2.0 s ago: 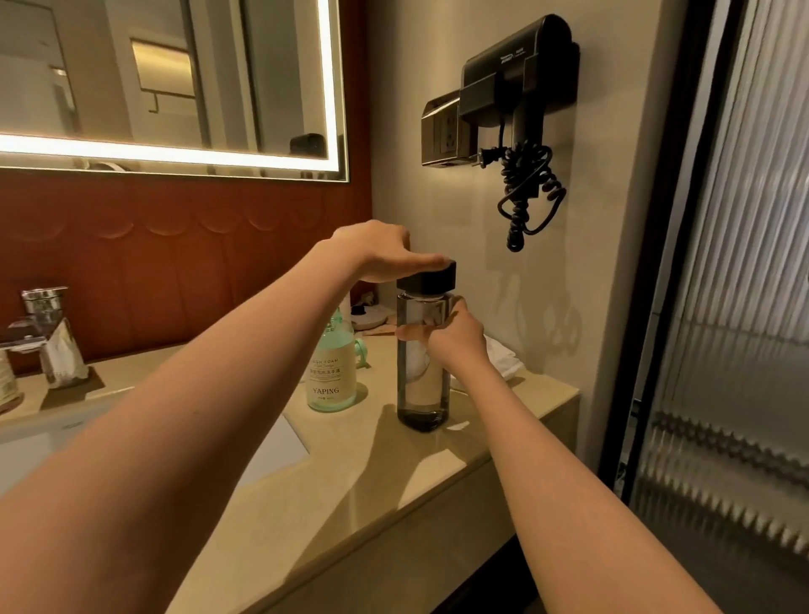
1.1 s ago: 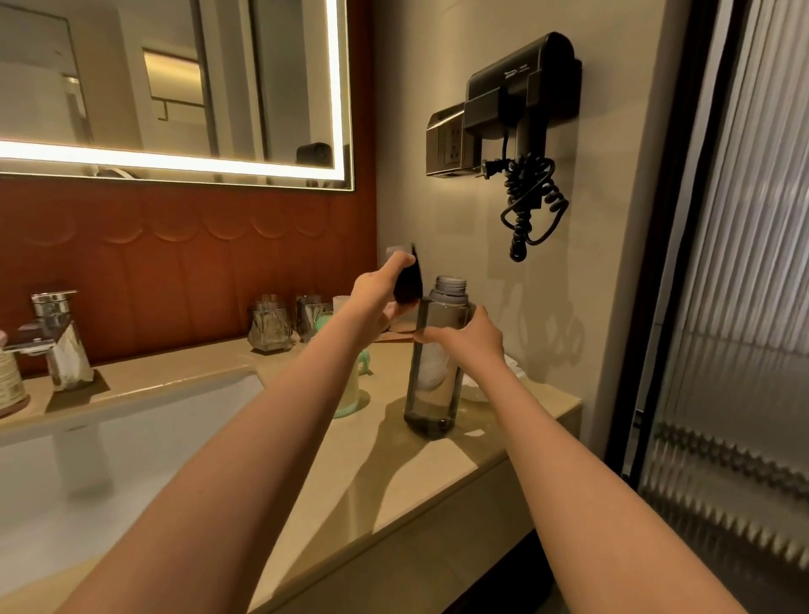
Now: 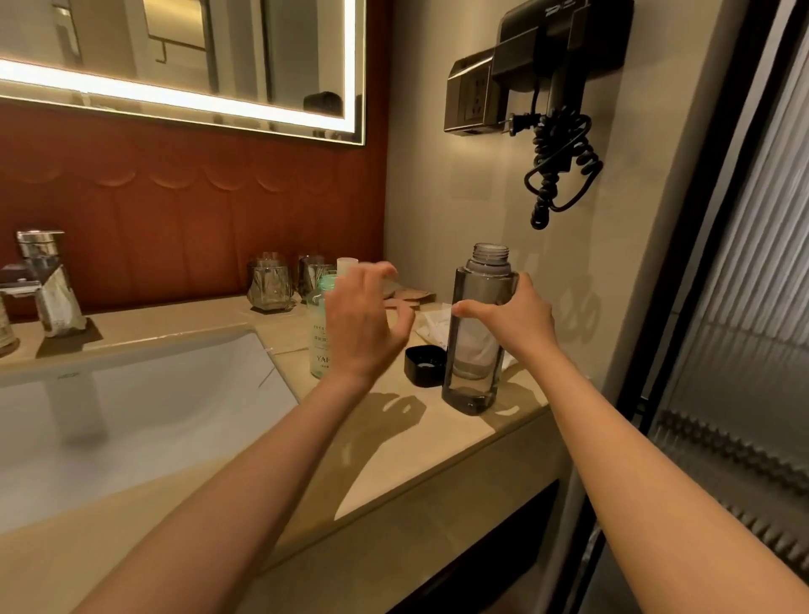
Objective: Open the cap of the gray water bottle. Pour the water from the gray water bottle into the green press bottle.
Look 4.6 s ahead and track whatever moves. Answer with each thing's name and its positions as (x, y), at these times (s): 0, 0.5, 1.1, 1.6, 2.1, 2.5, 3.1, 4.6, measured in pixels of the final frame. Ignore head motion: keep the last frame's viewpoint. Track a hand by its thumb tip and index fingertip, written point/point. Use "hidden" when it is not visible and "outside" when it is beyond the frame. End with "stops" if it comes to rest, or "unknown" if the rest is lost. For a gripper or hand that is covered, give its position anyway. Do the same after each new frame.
gray translucent water bottle: (479, 333) (462, 337) (438, 333) (442, 332) (447, 319) stops
green press bottle: (321, 334) (340, 333) (356, 359) stops
left hand: (402, 293)/(389, 270) (373, 315)/(314, 289) (389, 346)/(342, 307) (382, 346)/(336, 309) stops
right hand: (453, 300)/(494, 276) (436, 303)/(476, 275) (398, 317)/(429, 272) (388, 330)/(407, 268) (395, 328)/(401, 281) (396, 327)/(398, 277) stops

